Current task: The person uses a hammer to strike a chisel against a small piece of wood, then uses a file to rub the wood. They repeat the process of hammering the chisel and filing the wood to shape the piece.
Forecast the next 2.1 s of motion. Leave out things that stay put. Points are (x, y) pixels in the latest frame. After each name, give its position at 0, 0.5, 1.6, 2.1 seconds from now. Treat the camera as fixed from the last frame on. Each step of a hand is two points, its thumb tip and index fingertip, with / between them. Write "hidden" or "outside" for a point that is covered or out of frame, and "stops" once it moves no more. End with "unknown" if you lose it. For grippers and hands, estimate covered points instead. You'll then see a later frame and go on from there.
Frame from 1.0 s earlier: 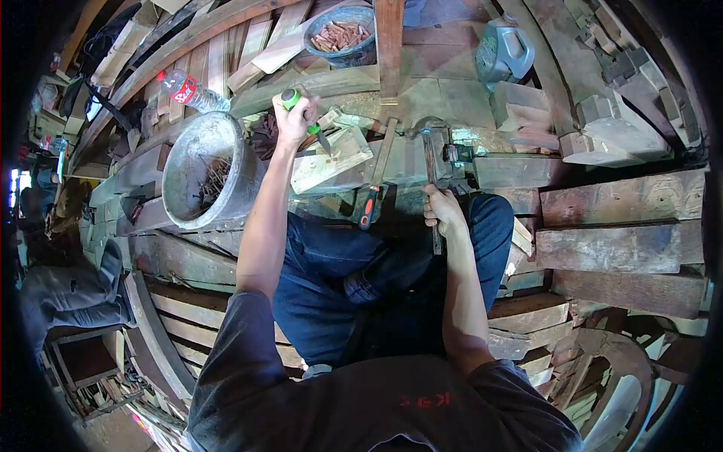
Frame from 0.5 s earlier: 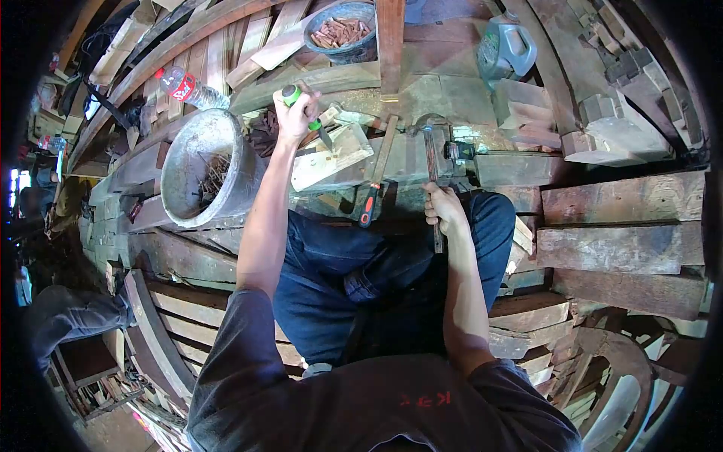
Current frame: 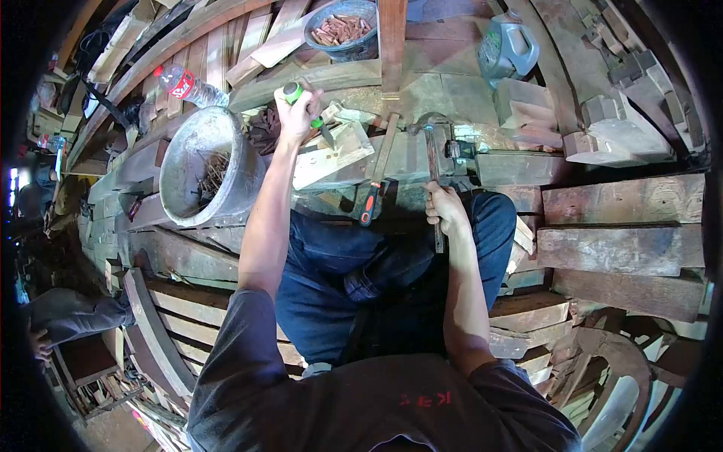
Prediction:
metal claw hammer: (434, 168) (433, 168) (363, 163) (362, 164)
green-handled chisel: (313, 118) (310, 115) (293, 118) (295, 120)
left hand: (315, 91)/(310, 99) (314, 86)/(307, 96) (297, 95)/(288, 105) (297, 95)/(289, 103)
right hand: (425, 182)/(434, 194) (428, 175)/(434, 197) (371, 181)/(387, 198) (370, 183)/(386, 199)

